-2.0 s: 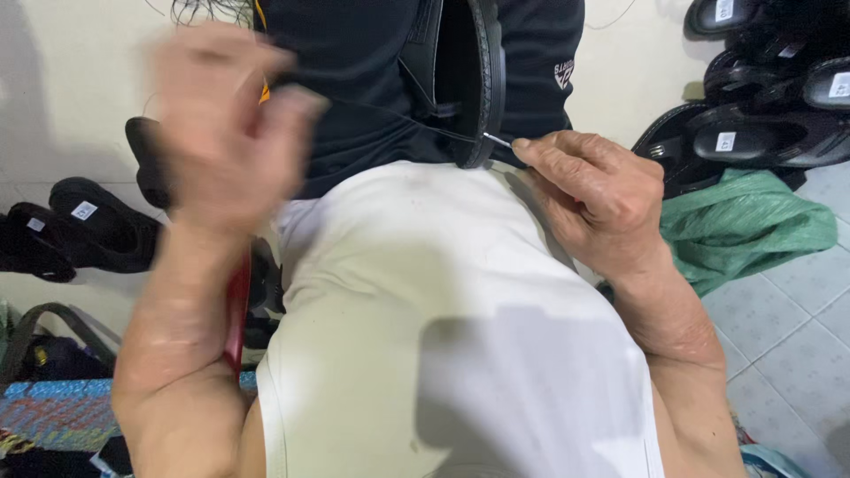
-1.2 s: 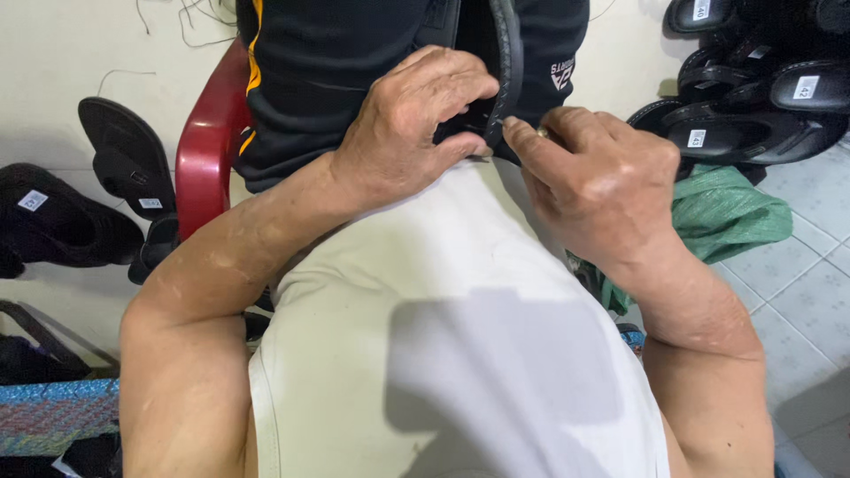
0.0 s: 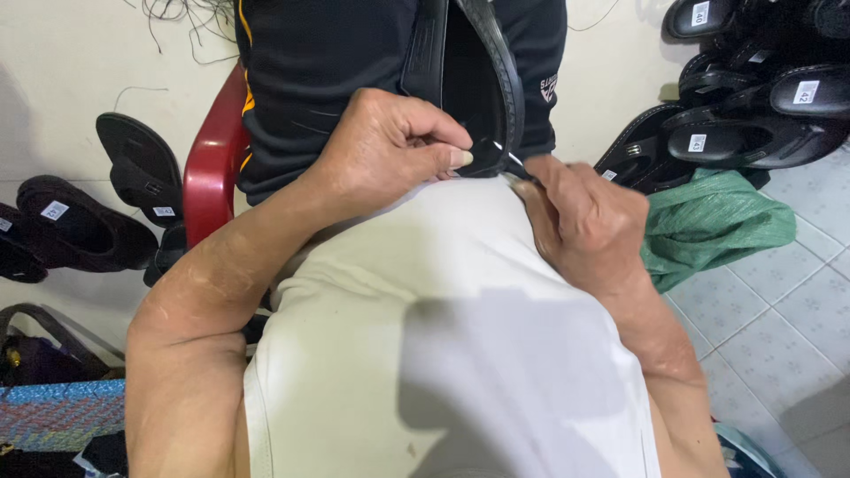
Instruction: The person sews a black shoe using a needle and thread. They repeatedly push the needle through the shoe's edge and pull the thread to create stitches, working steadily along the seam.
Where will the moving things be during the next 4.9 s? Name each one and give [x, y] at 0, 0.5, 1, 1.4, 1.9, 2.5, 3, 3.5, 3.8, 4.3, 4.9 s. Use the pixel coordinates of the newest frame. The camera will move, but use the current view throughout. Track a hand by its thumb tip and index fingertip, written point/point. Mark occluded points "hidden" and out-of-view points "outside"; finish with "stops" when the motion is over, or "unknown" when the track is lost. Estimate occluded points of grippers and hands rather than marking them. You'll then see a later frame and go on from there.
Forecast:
stitching awl: [521, 165] [508, 162] [509, 158] [519, 155] [489, 147] [566, 205] [584, 207] [650, 164] [552, 181] [790, 40] [601, 153]
black sewing thread: [474, 149] [459, 163] [460, 167] [462, 165] [458, 168] [459, 144] [509, 190] [560, 177] [456, 168] [443, 136] [440, 133]
left hand: [467, 157]/[467, 150] [467, 157]/[463, 132] [466, 153]/[465, 129] [469, 151]/[468, 127] [460, 160]/[459, 147] [446, 137]/[441, 108] [474, 141]/[442, 166] [456, 169]/[438, 183] [461, 188]/[450, 195] [412, 123]/[367, 173] [432, 155]/[396, 74]
right hand: [526, 172]/[534, 167] [519, 174]/[525, 158] [515, 172]/[525, 157] [553, 163]/[528, 150] [498, 160]/[499, 140] [510, 213]/[545, 172] [525, 239]/[534, 235] [586, 197]/[558, 195] [483, 182]/[470, 158] [735, 22]/[757, 36] [562, 143]/[550, 137]

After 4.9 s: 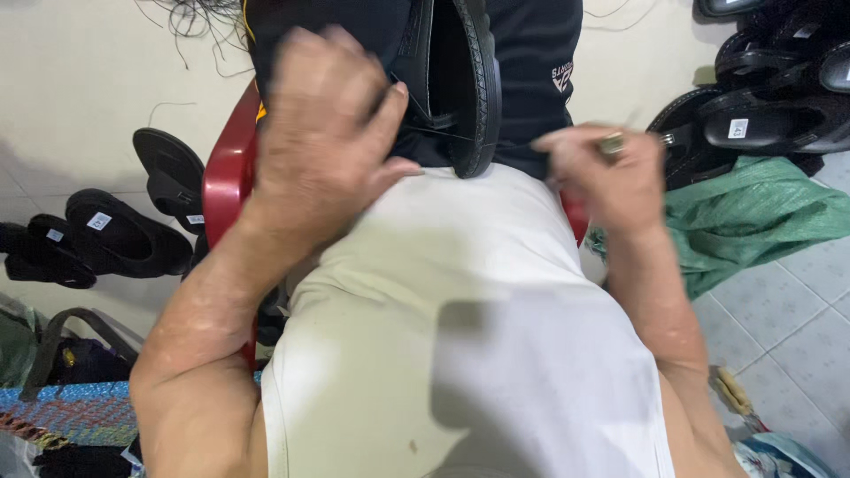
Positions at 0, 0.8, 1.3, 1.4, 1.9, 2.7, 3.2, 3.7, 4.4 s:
stitching awl: [612, 143] [595, 120] [545, 156] [509, 150] [506, 144] [478, 129] [494, 135] [498, 137] [552, 174]
black sewing thread: [438, 131] [547, 118] [303, 130] [345, 120] [447, 135] [447, 135] [428, 137] [452, 165] [452, 133]
left hand: [423, 154]/[383, 73] [440, 129]/[451, 154] [38, 73]/[79, 102] [109, 85]/[100, 97] [481, 163]/[448, 103] [464, 143]/[448, 98] [396, 134]/[426, 145] [453, 151]/[454, 160] [450, 132]/[450, 125]
right hand: [569, 136]/[557, 129] [526, 148]/[537, 173] [551, 167]/[546, 130] [524, 167]/[524, 143] [525, 151]/[517, 145] [512, 137]/[478, 133] [518, 138]/[506, 130] [515, 145]/[507, 134] [506, 159]/[510, 152]

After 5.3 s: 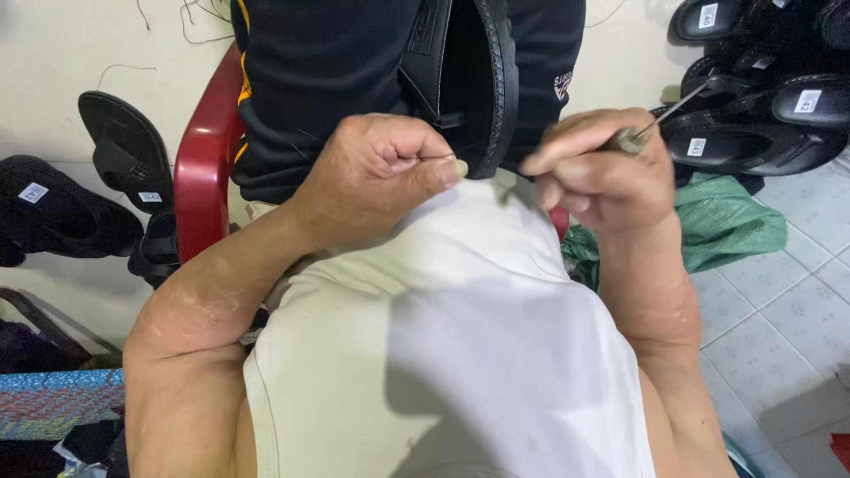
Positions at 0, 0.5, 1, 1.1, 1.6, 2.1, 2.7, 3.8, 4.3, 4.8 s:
black sandal: [466, 77] [466, 77] [466, 77] [466, 77] [466, 77] [466, 77] [466, 77] [470, 56] stops
stitching awl: [637, 137] [759, 27] [697, 111] [640, 134] [618, 101] [617, 168] [518, 147] [496, 121] [508, 128] [511, 135]
black sewing thread: [505, 183] [569, 95] [426, 118] [448, 125] [538, 121] [524, 165] [424, 130] [456, 129] [460, 121] [463, 159]
left hand: [462, 167]/[439, 186] [447, 127]/[425, 161] [325, 77]/outside [429, 167]/[402, 56] [445, 107]/[428, 151] [509, 164]/[518, 158] [352, 104]/[328, 72] [481, 142]/[472, 94] [434, 118]/[458, 122] [467, 145]/[469, 151]
right hand: [563, 174]/[528, 158] [684, 13]/[701, 36] [668, 82]/[663, 98] [595, 119]/[586, 125] [584, 123]/[568, 151] [546, 161]/[575, 183] [537, 163]/[533, 148] [516, 120]/[501, 122] [523, 130]/[520, 120] [541, 146]/[523, 129]

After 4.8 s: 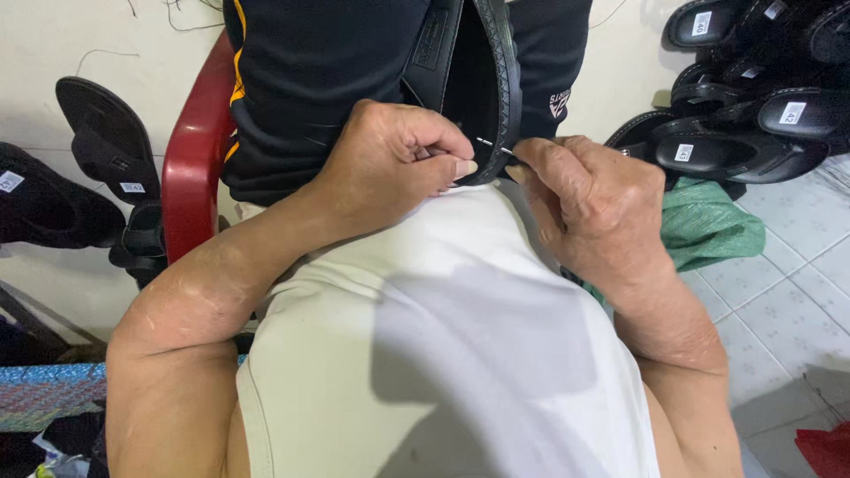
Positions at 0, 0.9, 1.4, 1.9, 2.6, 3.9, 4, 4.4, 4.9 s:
black sandal: [470, 80] [470, 80] [470, 80] [470, 80] [481, 75] [478, 61] [471, 75] [460, 98] [460, 98]
stitching awl: [510, 153] [604, 233] [650, 157] [774, 27] [593, 165] [546, 193] [545, 195] [579, 222] [492, 200]
black sewing thread: [462, 175] [540, 206] [474, 164] [605, 84] [534, 139] [540, 147] [533, 152] [532, 189] [384, 129]
left hand: [466, 161]/[469, 167] [490, 135]/[452, 162] [475, 171]/[459, 186] [454, 137]/[427, 172] [472, 162]/[459, 166] [494, 139]/[480, 156] [488, 138]/[473, 158] [499, 209]/[495, 208] [147, 83]/[53, 56]
right hand: [539, 164]/[523, 148] [541, 244]/[547, 251] [574, 190]/[539, 159] [708, 12]/[729, 43] [550, 166]/[520, 140] [501, 155]/[502, 178] [498, 158]/[500, 183] [521, 181]/[528, 202] [503, 217]/[502, 209]

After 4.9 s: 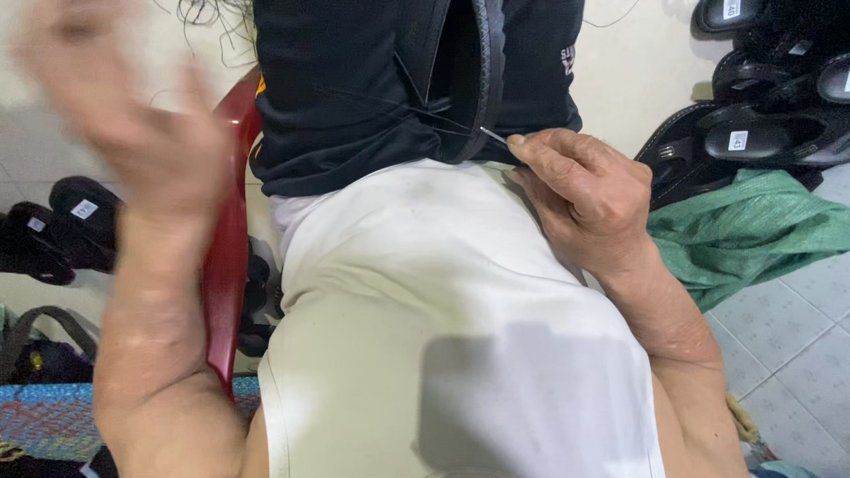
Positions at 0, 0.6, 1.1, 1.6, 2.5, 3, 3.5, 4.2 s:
black sandal: [457, 69] [466, 58] [463, 50] stops
stitching awl: [505, 139] [526, 136] [490, 119] [500, 121] [557, 165] [576, 165] [562, 142] [590, 128]
black sewing thread: [398, 106] [341, 92] [394, 81] [450, 69] [462, 122] [466, 112] [487, 151] [472, 151]
left hand: [180, 60]/[98, 22] [479, 145]/[479, 86] [468, 138]/[467, 88] [436, 89]/[449, 65] [452, 106]/[449, 81] [441, 81]/[432, 116] [456, 97]/[448, 123] [463, 150]/[451, 165]
right hand: [520, 160]/[516, 146] [540, 138]/[527, 139] [495, 124]/[500, 117] [506, 130]/[512, 124] [499, 168]/[531, 133] [501, 168]/[524, 143] [493, 162]/[501, 162] [507, 152]/[491, 132]

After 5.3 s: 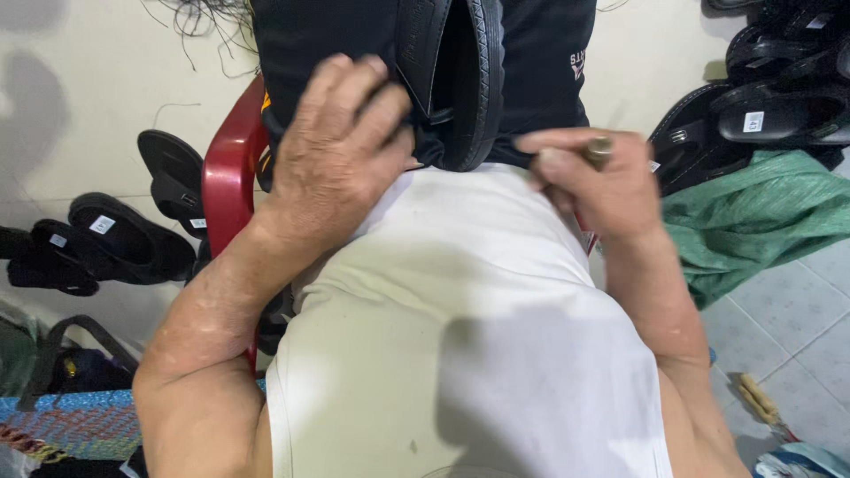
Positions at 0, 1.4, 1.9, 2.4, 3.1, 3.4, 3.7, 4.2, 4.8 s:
black sandal: [454, 72] [454, 72] [458, 59] [452, 47] [455, 40] stops
stitching awl: [599, 149] [500, 143] [516, 135] [504, 116] [504, 116] [500, 117] [505, 124] [574, 164] [633, 113]
black sewing thread: [445, 126] [391, 126] [459, 129] [452, 113] [438, 83] [463, 112] [464, 146] [461, 110] [463, 122]
left hand: [424, 136]/[406, 130] [203, 86]/[177, 68] [472, 158]/[471, 92] [468, 136]/[462, 77] [425, 87]/[447, 92] [455, 110]/[456, 94] [466, 133]/[464, 136] [437, 99]/[443, 79] [461, 132]/[447, 145]
right hand: [544, 152]/[528, 137] [518, 158]/[514, 144] [545, 136]/[526, 139] [498, 116]/[482, 115] [520, 125]/[515, 113] [518, 124]/[514, 114] [525, 135]/[524, 123] [512, 166]/[541, 130] [579, 155]/[549, 141]

